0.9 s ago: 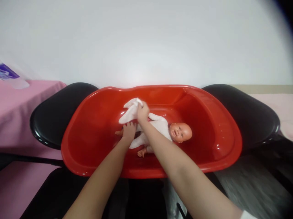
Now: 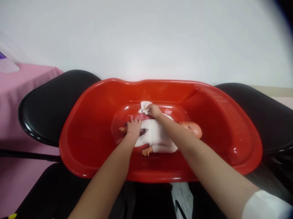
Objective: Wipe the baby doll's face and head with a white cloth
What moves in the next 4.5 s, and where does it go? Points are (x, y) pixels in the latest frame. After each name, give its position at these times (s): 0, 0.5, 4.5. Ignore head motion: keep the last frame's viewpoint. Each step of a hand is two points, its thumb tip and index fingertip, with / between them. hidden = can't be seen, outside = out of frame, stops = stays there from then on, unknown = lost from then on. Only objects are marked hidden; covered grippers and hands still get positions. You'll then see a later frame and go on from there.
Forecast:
white cloth: (145, 108) (145, 110) outside
left hand: (138, 126)/(139, 122) (138, 127)/(139, 122) outside
right hand: (147, 111)/(145, 110) (149, 113)/(145, 111) outside/(219, 210)

